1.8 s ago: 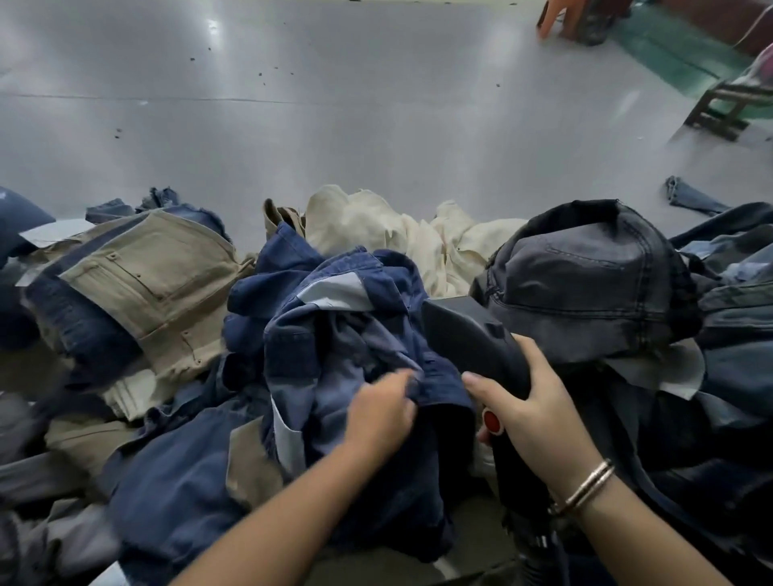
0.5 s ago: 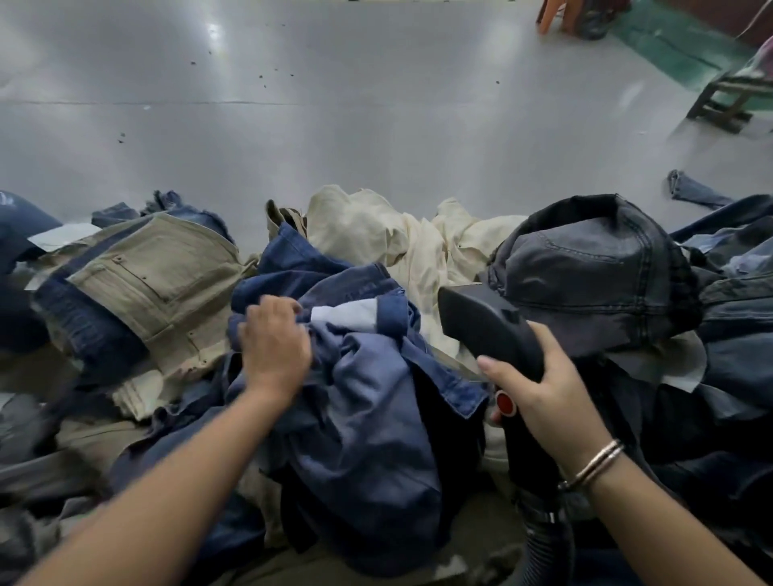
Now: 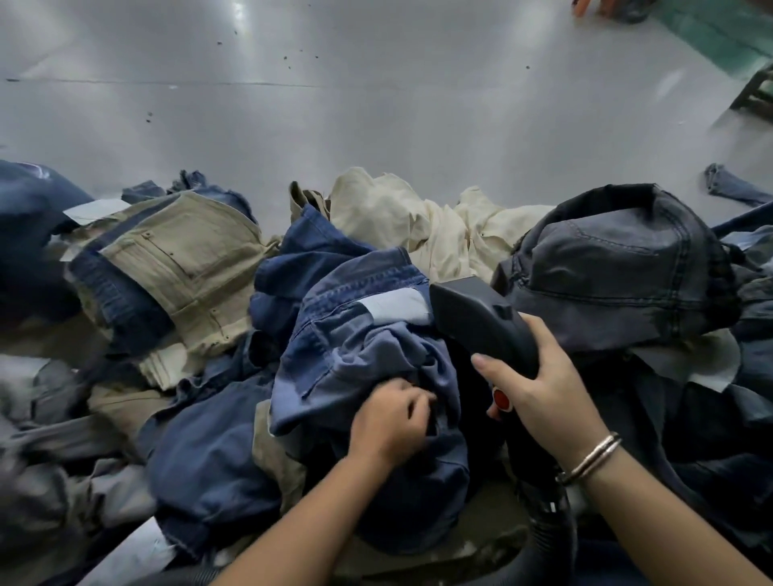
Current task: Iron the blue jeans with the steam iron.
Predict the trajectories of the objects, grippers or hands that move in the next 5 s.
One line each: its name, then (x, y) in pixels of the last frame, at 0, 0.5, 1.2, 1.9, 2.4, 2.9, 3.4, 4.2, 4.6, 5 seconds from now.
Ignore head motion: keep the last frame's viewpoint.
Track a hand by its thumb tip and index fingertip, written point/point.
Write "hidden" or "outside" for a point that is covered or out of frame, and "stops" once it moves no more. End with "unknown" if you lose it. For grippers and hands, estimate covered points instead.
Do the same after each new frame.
black handheld steam iron with hose: (495, 336) (475, 335) (550, 257) (484, 292) (545, 262) (559, 246) (519, 340) (448, 391) (488, 322) (445, 365)
blue jeans with white pocket lining: (362, 369) (372, 367) (357, 384) (362, 375) (378, 370) (388, 371) (366, 365) (365, 376) (369, 372) (365, 380)
left hand: (424, 392)/(429, 389) (372, 329)/(372, 332) (345, 356)/(335, 386) (371, 349)/(356, 386) (293, 293)/(341, 303) (371, 345)/(398, 361) (328, 307)/(371, 322) (348, 320)/(381, 336) (337, 319)/(369, 325) (342, 316)/(381, 329)
right hand: (473, 355)/(486, 327) (443, 368)/(475, 315) (501, 311)/(544, 247) (457, 339)/(488, 273) (507, 304)/(549, 252) (516, 287)/(562, 235) (485, 391)/(508, 321) (456, 452)/(437, 376) (466, 369)/(474, 319) (438, 417)/(434, 357)

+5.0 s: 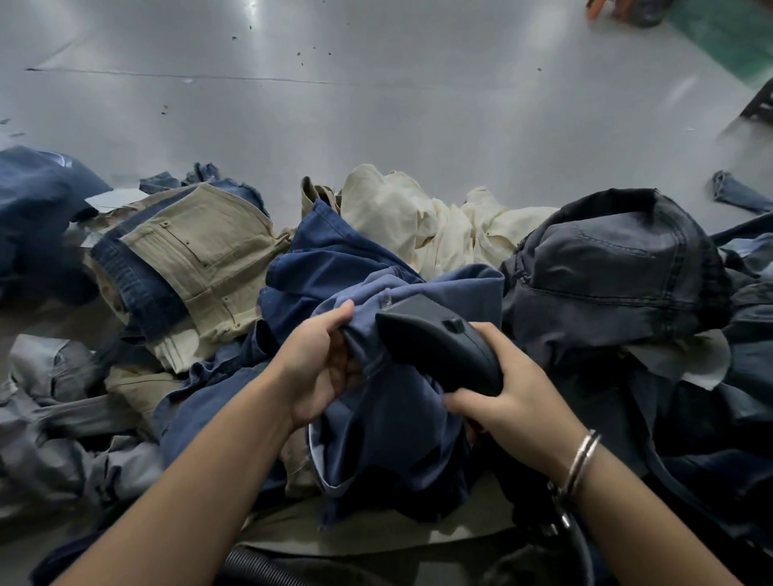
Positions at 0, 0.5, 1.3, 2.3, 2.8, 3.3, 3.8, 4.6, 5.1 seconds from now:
black handheld steam iron with hose: (449, 348) (446, 313) (499, 322) (446, 320) (431, 355) (423, 303) (461, 263) (579, 309) (502, 348)
blue jeans with white pocket lining: (374, 362) (366, 357) (382, 355) (379, 353) (378, 357) (389, 352) (394, 347) (398, 345) (405, 348)
left hand: (354, 303)/(390, 315) (331, 284)/(364, 297) (334, 287)/(365, 307) (356, 294)/(385, 309) (344, 294)/(372, 306) (396, 303)/(406, 334) (383, 354)/(377, 359) (363, 267)/(401, 283) (374, 283)/(407, 285)
right hand: (442, 395)/(439, 341) (436, 360)/(438, 302) (476, 360)/(485, 313) (434, 361)/(441, 307) (428, 406)/(425, 339) (412, 344)/(432, 271) (437, 312)/(455, 256) (544, 333)/(565, 311) (478, 364)/(485, 350)

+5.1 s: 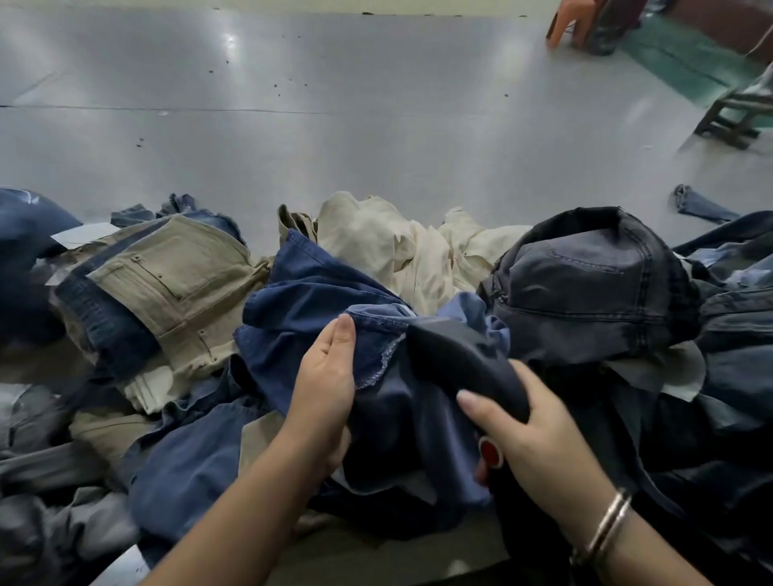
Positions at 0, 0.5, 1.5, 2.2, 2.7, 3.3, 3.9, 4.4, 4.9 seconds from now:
black handheld steam iron with hose: (477, 377) (441, 395) (434, 405) (511, 300) (596, 278) (577, 297) (491, 342) (436, 342) (530, 323)
blue jeans with white pocket lining: (380, 381) (367, 368) (359, 376) (365, 382) (405, 380) (403, 386) (376, 387) (354, 385) (355, 313)
left hand: (346, 315)/(380, 315) (353, 327)/(383, 322) (346, 326)/(385, 337) (373, 354)/(374, 354) (333, 329)/(341, 307) (329, 322)/(327, 310) (348, 421)/(302, 453) (293, 402)/(311, 390) (300, 239)/(297, 226)
right hand: (453, 395)/(460, 380) (423, 428)/(424, 407) (417, 438)/(416, 408) (492, 319)/(504, 307) (590, 302)/(596, 279) (568, 305)/(575, 290) (473, 355)/(483, 336) (421, 373)/(431, 336) (516, 347)/(522, 322)

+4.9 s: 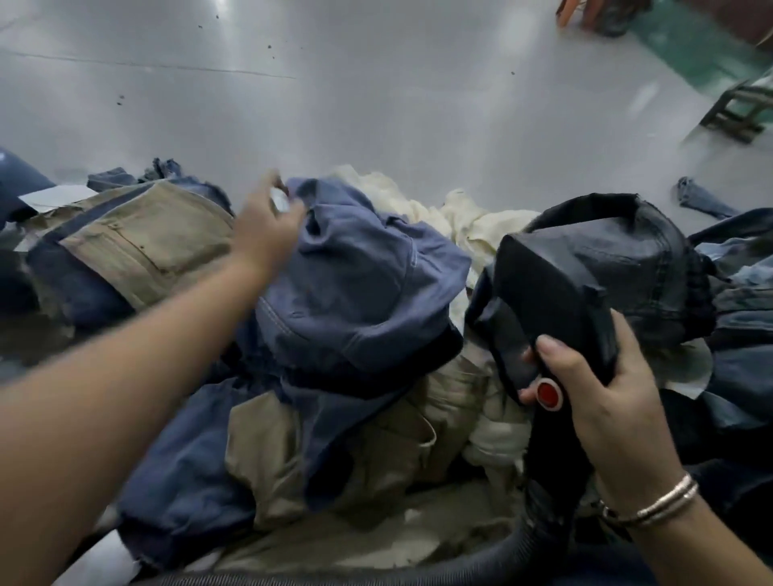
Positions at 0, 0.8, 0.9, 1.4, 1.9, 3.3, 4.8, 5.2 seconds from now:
black handheld steam iron with hose: (562, 317) (490, 333) (481, 345) (474, 343) (459, 315) (507, 266) (438, 364) (391, 318)
blue jeans with white pocket lining: (356, 296) (352, 309) (338, 326) (339, 337) (347, 378) (350, 387) (318, 332) (311, 337)
left hand: (299, 212)/(296, 198) (311, 352)/(328, 346) (285, 395)/(282, 391) (331, 310)/(339, 314) (382, 413)/(417, 392) (366, 420)/(357, 313) (287, 318)/(283, 325) (313, 345)/(245, 315)
right hand: (547, 343)/(551, 316) (465, 364)/(478, 329) (459, 373)/(472, 339) (447, 378)/(469, 334) (427, 361)/(458, 298) (458, 331)/(491, 272) (415, 423)/(430, 352) (376, 363)/(388, 304)

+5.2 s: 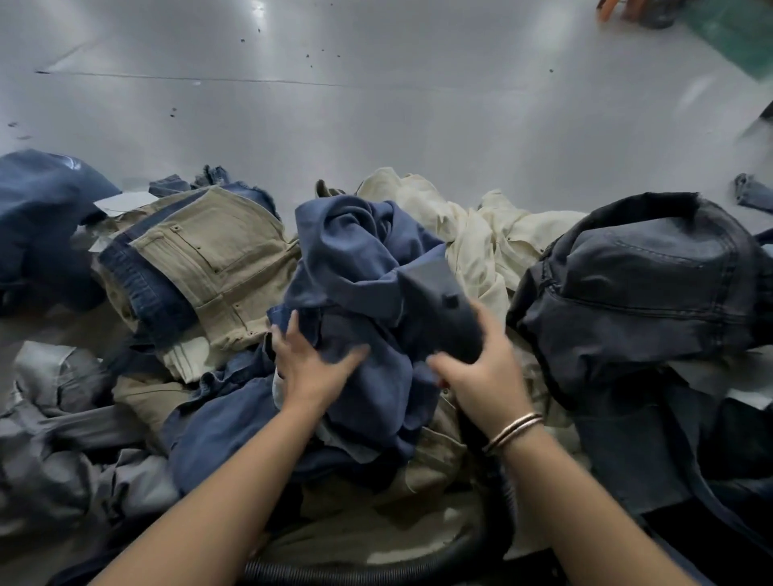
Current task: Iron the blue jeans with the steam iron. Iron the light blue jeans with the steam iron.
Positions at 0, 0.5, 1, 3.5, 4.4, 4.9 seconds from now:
black handheld steam iron with hose: (444, 314) (571, 321) outside (715, 299) (535, 353) (557, 331)
blue jeans with white pocket lining: (362, 332) (377, 315) outside (744, 303) stops
light blue jeans with straps: (223, 417) (223, 417) (223, 417) (393, 272) (385, 290) (398, 286)
left hand: (361, 340)/(297, 311) (338, 310)/(334, 299) outside (371, 204)/(350, 183) (403, 370)/(390, 340) (391, 346)/(378, 345)
right hand: (429, 358)/(442, 300) (530, 359)/(560, 314) outside (643, 365)/(689, 303) (516, 398)/(523, 351) (531, 373)/(547, 327)

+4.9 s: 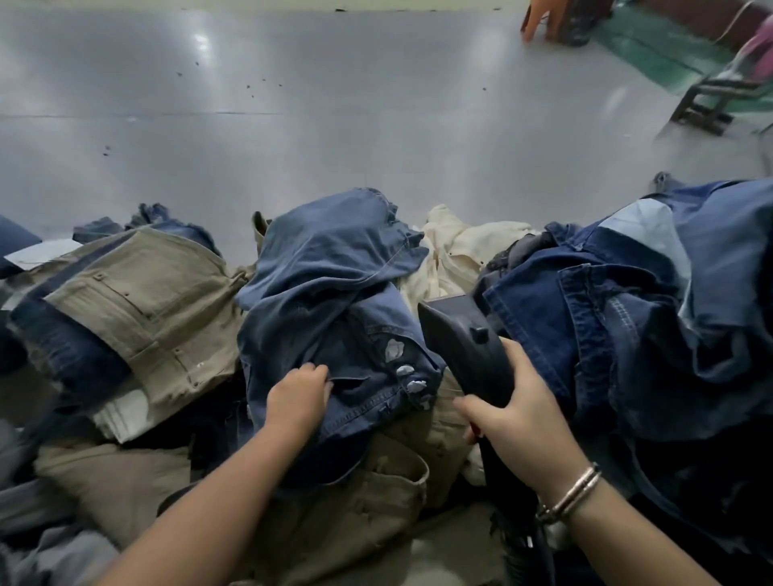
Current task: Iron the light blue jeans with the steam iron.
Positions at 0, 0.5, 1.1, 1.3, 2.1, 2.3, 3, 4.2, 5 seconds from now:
black handheld steam iron with hose: (473, 353) (436, 322) (439, 301) (453, 317) (394, 402) (425, 340) (493, 337) (611, 311) (531, 335)
light blue jeans with straps: (338, 314) (344, 332) (326, 343) (306, 346) (304, 327) (298, 337) (339, 331) (329, 240) (324, 338)
left hand: (334, 378)/(321, 378) (395, 367)/(411, 388) (320, 362)/(367, 368) (280, 324)/(328, 319) (277, 316)/(317, 312) (275, 317)/(318, 314) (318, 309)/(286, 264) (244, 331)/(245, 330) (337, 480)/(357, 465)
right hand: (454, 398)/(463, 350) (403, 383)/(443, 300) (416, 355)/(438, 291) (432, 374)/(441, 314) (407, 478)/(381, 410) (419, 413)/(415, 358) (472, 387)/(484, 346) (552, 388)/(588, 326) (500, 407)/(510, 344)

